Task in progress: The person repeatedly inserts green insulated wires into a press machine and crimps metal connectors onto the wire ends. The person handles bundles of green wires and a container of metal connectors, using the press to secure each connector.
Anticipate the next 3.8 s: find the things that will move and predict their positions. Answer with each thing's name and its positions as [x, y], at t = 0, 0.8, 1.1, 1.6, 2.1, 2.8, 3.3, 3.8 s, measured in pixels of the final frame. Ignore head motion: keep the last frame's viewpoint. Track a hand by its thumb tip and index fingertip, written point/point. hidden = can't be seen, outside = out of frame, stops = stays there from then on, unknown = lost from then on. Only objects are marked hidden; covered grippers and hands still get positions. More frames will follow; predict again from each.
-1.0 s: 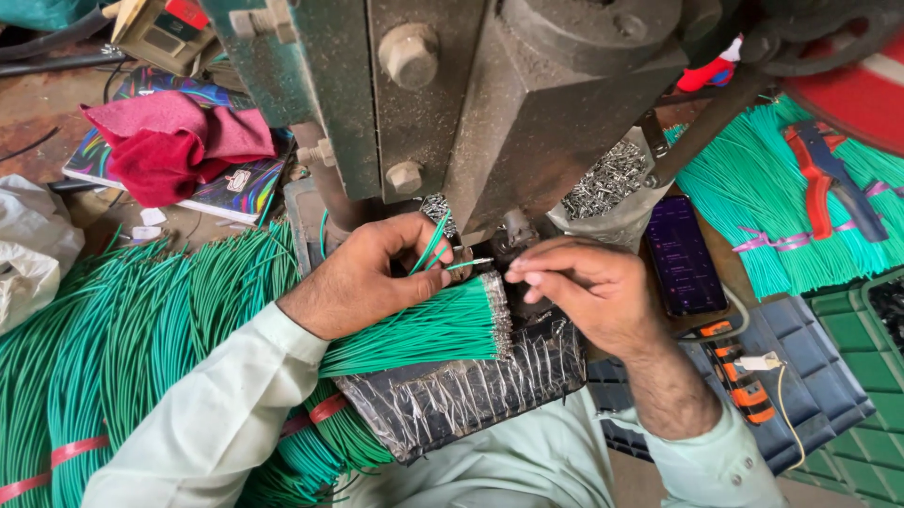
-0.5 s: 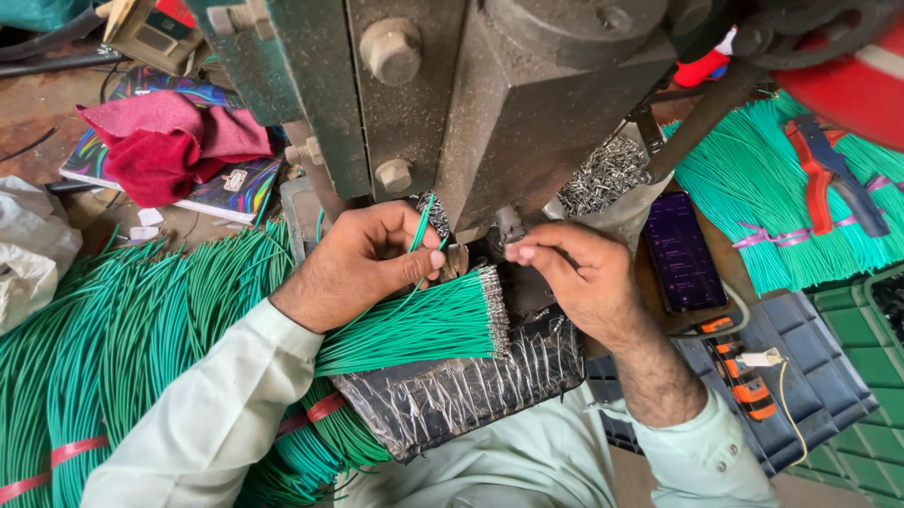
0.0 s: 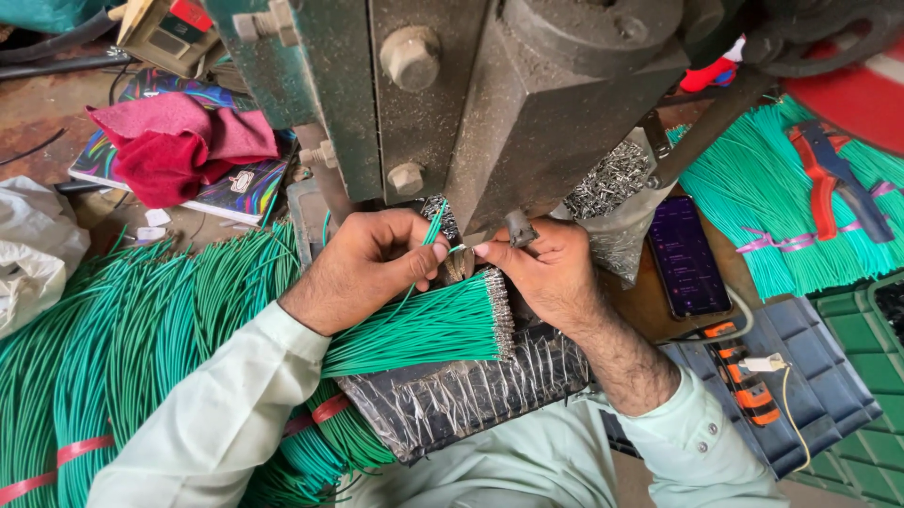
small bunch of green wires: [428, 240] [431, 232] [432, 237] [431, 241] [435, 239] [433, 260] stops
left hand: [442, 252]/[440, 263] [443, 253]/[442, 253] [438, 253]/[436, 250] [440, 250]/[435, 262] [443, 255]/[434, 263] [440, 265]/[439, 256] [429, 269]/[442, 257] [436, 262]/[439, 258]
right hand: [485, 249]/[489, 247] [549, 307]/[541, 296] [544, 281]/[533, 267] [484, 249]/[489, 251] [494, 271]/[483, 257] [518, 251]/[514, 247] [483, 250]/[492, 252] [500, 268]/[494, 259]

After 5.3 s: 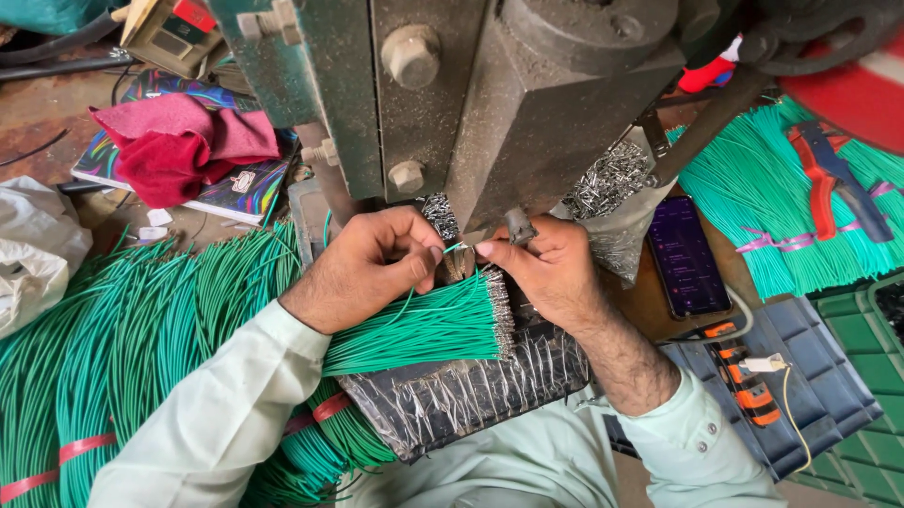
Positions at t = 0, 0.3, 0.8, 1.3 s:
left hand: [434, 255]/[436, 263] [431, 267]/[434, 266] [436, 276]/[434, 274] [273, 402]/[297, 327]
right hand: [487, 248]/[488, 246] [481, 250]/[489, 253] [493, 272]/[484, 260] [534, 283]/[529, 274]

